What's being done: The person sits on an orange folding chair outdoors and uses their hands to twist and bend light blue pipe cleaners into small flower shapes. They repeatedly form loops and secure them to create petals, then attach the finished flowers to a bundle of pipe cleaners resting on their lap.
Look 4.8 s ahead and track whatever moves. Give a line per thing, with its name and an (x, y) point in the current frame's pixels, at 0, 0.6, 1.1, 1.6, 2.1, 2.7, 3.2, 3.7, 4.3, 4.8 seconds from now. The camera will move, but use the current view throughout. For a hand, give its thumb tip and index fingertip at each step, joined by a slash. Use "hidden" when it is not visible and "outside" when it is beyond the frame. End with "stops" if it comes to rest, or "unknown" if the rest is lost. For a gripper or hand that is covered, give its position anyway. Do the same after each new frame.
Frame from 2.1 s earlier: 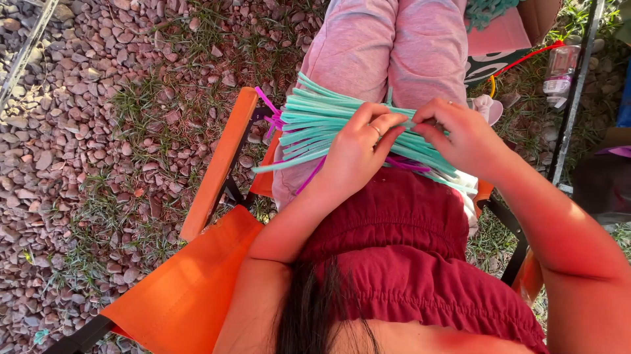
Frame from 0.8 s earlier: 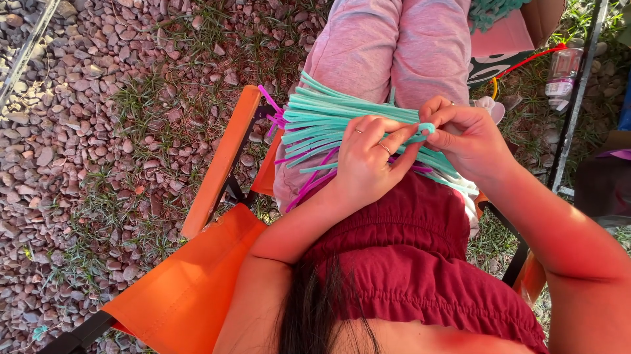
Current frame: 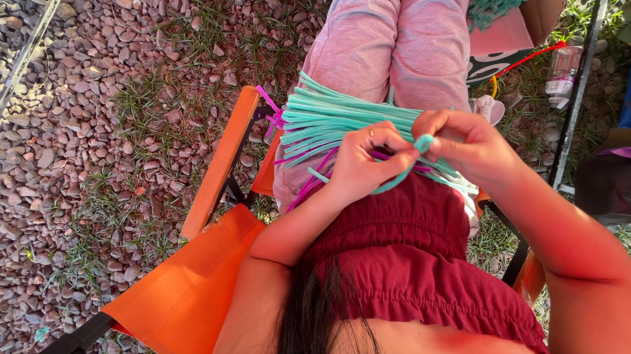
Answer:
light blue pipe cleaner: (421, 148) (422, 146) (423, 202) (440, 132) (436, 108) (442, 95) (435, 76) (386, 83) (382, 90) (399, 97)
left hand: (412, 153)/(412, 151) (416, 143)/(412, 156) (423, 196)/(429, 196) (434, 143)/(430, 136) (441, 121)/(444, 82) (422, 111)/(432, 91) (417, 104)/(422, 93) (389, 95)/(386, 90) (387, 111)/(375, 93) (400, 110)/(393, 113)
right hand: (428, 142)/(426, 143) (426, 139)/(429, 145) (440, 193)/(441, 186) (456, 147)/(433, 129) (453, 123)/(449, 125) (465, 85)/(474, 81) (445, 63)/(456, 68) (408, 84)/(400, 75) (420, 109)/(393, 92) (420, 103)/(422, 99)

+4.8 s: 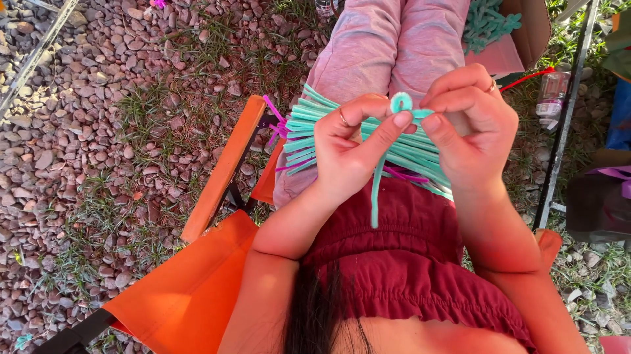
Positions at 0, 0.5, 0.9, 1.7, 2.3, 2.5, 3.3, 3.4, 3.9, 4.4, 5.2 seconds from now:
light blue pipe cleaner: (404, 108) (408, 126) (434, 151) (452, 114) (433, 121) (428, 113) (411, 124) (412, 124) (410, 122) (411, 124) (414, 125)
left hand: (406, 120)/(398, 122) (412, 131)/(407, 140) (426, 144)/(423, 149) (449, 142)/(438, 90) (426, 125)/(420, 120) (424, 114)/(423, 111) (405, 135)/(403, 128) (406, 136)/(407, 132) (404, 134)/(398, 130) (398, 125)/(398, 123) (409, 137)/(403, 135)
right hand: (424, 114)/(425, 111) (423, 120)/(433, 125) (443, 133)/(447, 138) (454, 129)/(455, 128) (450, 132)/(450, 129) (439, 133)/(440, 134) (440, 107)/(426, 118) (439, 106)/(423, 115) (432, 121)/(430, 107) (433, 121)/(432, 121) (425, 131)/(427, 124)

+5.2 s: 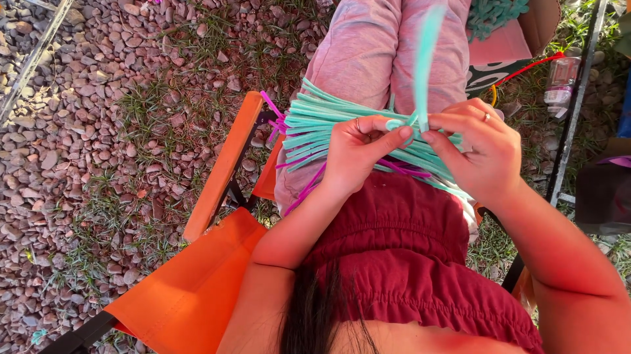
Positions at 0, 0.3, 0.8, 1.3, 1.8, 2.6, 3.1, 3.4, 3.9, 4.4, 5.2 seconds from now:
light blue pipe cleaner: (414, 123) (413, 126) (413, 130) (411, 129) (408, 125) (411, 131) (395, 129) (409, 148) (410, 150) (416, 136) (401, 122)
left hand: (408, 135)/(402, 133) (406, 135)/(402, 140) (413, 135)/(411, 136) (407, 132)/(407, 126) (408, 132)/(404, 126) (410, 136)/(410, 132) (403, 136)/(387, 144) (413, 158)/(398, 165) (405, 159)/(406, 149) (415, 148)/(409, 146) (403, 129)/(403, 128)
right hand: (425, 129)/(427, 122) (424, 134)/(432, 136) (429, 128)/(422, 140) (429, 126)/(423, 129) (414, 132)/(414, 132) (415, 132)/(416, 135) (441, 115)/(429, 113) (406, 142)/(418, 132) (418, 129)/(428, 146) (430, 125)/(438, 122) (412, 138)/(411, 129)

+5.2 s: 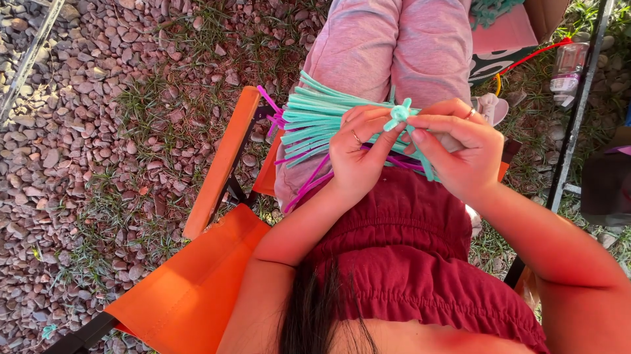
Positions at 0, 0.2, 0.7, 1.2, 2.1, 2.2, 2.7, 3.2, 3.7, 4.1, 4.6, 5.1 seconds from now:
light blue pipe cleaner: (400, 115) (397, 109) (406, 140) (410, 129) (425, 164) (419, 152) (425, 140) (422, 210) (400, 116) (396, 108) (405, 120) (406, 125)
left hand: (403, 123)/(402, 122) (403, 124)/(398, 118) (412, 149)/(401, 153) (407, 136)/(401, 134) (429, 175)/(424, 179) (421, 162)/(407, 161) (411, 144)/(415, 146) (422, 220)/(425, 213) (401, 125)/(390, 133) (402, 115)/(400, 111) (403, 129)/(400, 123) (408, 135)/(413, 126)
right hand: (413, 132)/(411, 122) (439, 127)/(407, 121) (416, 136)/(419, 131) (426, 121)/(436, 122) (440, 162)/(441, 151) (451, 132)/(450, 133) (429, 140)/(431, 138) (433, 202)/(437, 207) (404, 140)/(406, 143) (408, 138)/(408, 142) (427, 118)/(441, 108) (428, 128)/(412, 125)

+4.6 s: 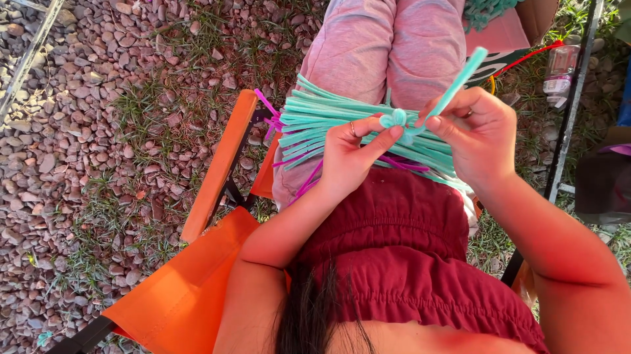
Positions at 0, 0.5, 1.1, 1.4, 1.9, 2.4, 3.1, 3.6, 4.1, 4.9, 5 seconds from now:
light blue pipe cleaner: (400, 123) (401, 129) (403, 133) (400, 130) (407, 139) (407, 143) (406, 145) (420, 154) (424, 124) (420, 134) (417, 139)
left hand: (399, 132)/(395, 127) (404, 138)/(408, 130) (408, 145)/(403, 137) (396, 133)/(389, 133) (406, 146)/(398, 140) (408, 146)/(398, 148) (407, 148)/(394, 150) (406, 160)/(417, 156) (415, 148)/(410, 130) (402, 126)/(407, 127) (409, 133)/(413, 128)
right hand: (422, 121)/(435, 112) (423, 131)/(407, 128) (426, 137)/(421, 141) (430, 134)/(420, 132) (430, 132)/(419, 138) (430, 138)/(423, 136) (421, 140)/(419, 144) (425, 153)/(432, 150) (434, 117)/(428, 118) (427, 137)/(425, 127) (424, 140)/(421, 130)

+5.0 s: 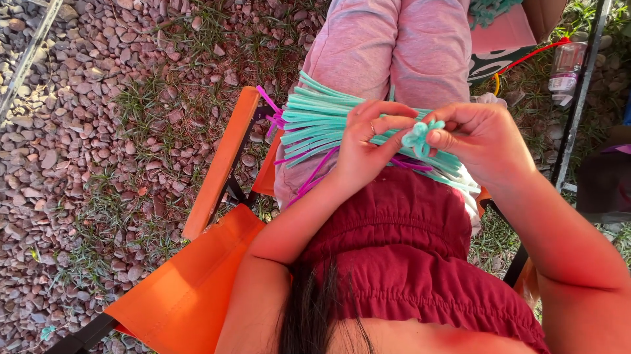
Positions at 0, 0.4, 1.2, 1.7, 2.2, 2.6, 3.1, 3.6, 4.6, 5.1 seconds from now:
light blue pipe cleaner: (421, 137) (421, 124) (411, 124) (411, 155) (405, 176) (405, 187) (402, 164) (410, 151) (406, 160) (420, 176)
left hand: (413, 131)/(416, 126) (417, 145)/(418, 115) (407, 135)/(407, 98) (412, 159)/(419, 153) (402, 184)/(413, 177) (403, 195)/(409, 189) (407, 176)/(415, 163) (410, 157)/(421, 159) (405, 167)/(421, 162) (420, 186)/(435, 180)
right hand: (428, 138)/(424, 127) (423, 130)/(434, 100) (420, 123)/(421, 102) (422, 140)/(424, 137) (434, 171)/(426, 178) (430, 180)/(423, 189) (417, 160)/(426, 135) (427, 154)/(429, 161) (428, 158)/(435, 137) (433, 175)/(426, 189)

